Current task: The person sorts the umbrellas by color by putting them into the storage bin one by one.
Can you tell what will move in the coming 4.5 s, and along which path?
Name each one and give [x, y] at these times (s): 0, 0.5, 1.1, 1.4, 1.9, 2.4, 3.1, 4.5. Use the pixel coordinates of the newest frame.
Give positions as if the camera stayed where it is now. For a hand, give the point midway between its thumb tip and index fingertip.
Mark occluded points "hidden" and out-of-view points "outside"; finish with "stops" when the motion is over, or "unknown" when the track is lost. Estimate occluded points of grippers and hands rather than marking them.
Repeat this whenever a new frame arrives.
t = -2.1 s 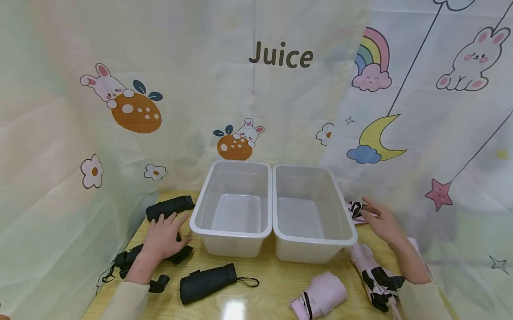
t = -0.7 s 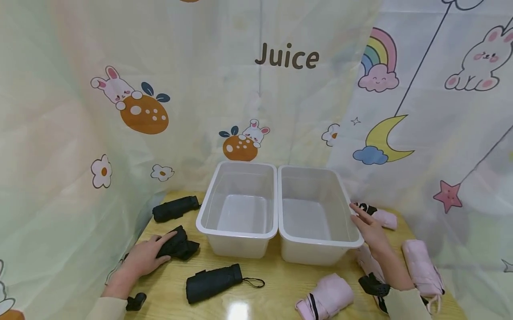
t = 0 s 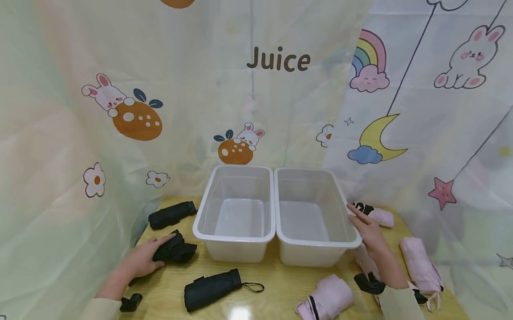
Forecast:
black folded umbrella with loose fabric: [165, 251] [161, 220] [195, 184] [217, 178] [242, 175] [247, 183] [249, 191] [251, 201]
left hand: [170, 251] [161, 221] [198, 183] [219, 178] [244, 176] [248, 184] [251, 193] [252, 202]

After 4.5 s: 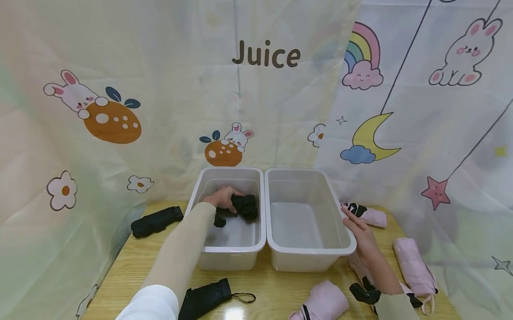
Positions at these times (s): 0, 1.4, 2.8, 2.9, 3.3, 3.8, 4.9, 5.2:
black folded umbrella with loose fabric: [240, 204] [225, 211] stops
black folded umbrella with strap: [156, 221] [156, 221] [160, 221] [160, 220] [154, 215] [145, 188] [226, 188] [231, 196]
left hand: [242, 206] [171, 184] [167, 220] [166, 220] [161, 214] [154, 189] [232, 190] [237, 196]

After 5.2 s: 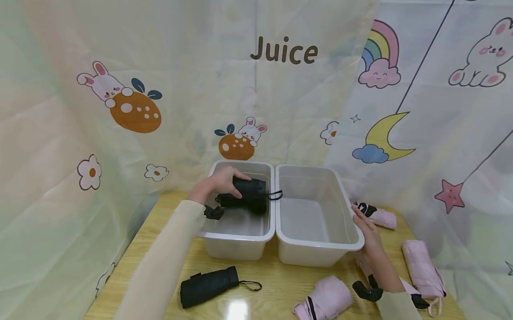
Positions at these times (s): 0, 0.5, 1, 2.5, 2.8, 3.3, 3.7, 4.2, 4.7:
black folded umbrella with strap: [244, 188] [250, 200] [250, 206] [246, 209] [246, 212] [243, 217] stops
left hand: [248, 189] [252, 202] [252, 209] [252, 213] [250, 214] [250, 205] [233, 180] [183, 199] [193, 255]

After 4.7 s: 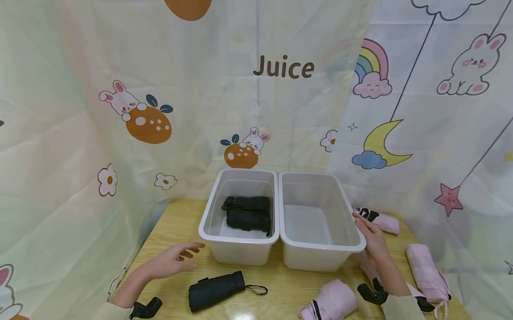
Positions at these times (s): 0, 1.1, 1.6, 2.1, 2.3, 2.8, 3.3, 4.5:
black folded umbrella with strap: [216, 291] [217, 288] [217, 278] [221, 243] [225, 223] [240, 197] [245, 194] [251, 204]
left hand: [201, 257] [224, 295] [223, 284] [227, 247] [230, 229] [241, 201] [249, 194] [253, 209]

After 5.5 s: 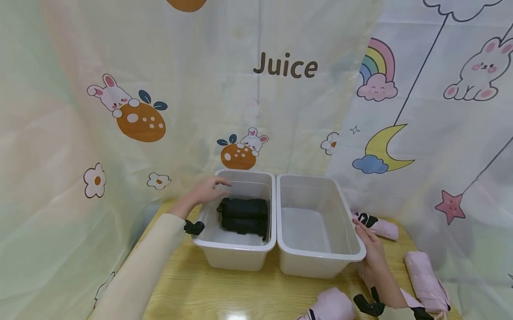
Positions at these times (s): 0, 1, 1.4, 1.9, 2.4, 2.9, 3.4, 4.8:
pink folded umbrella: [330, 308] [330, 308] [330, 308] [330, 308] [326, 315] [315, 309] [306, 288] [305, 192]
left hand: [231, 189] [208, 213] [209, 213] [208, 214] [208, 213] [208, 213] [207, 211] [209, 205]
right hand: [358, 222] [357, 223] [369, 229] [341, 302] [321, 319] [307, 314] [305, 301] [304, 195]

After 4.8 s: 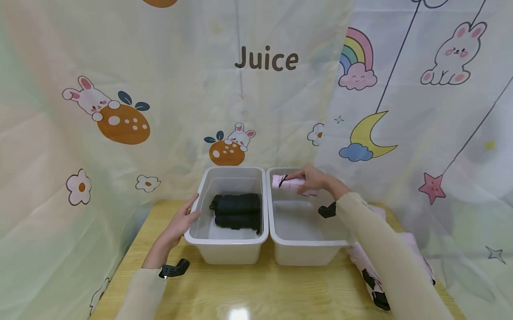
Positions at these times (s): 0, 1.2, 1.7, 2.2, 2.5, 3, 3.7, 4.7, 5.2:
pink folded umbrella: [294, 184] [291, 200] [292, 202] stops
right hand: [293, 187] [291, 201] [290, 204] [289, 206] [288, 207] [291, 192] [334, 172] [367, 256] [364, 266]

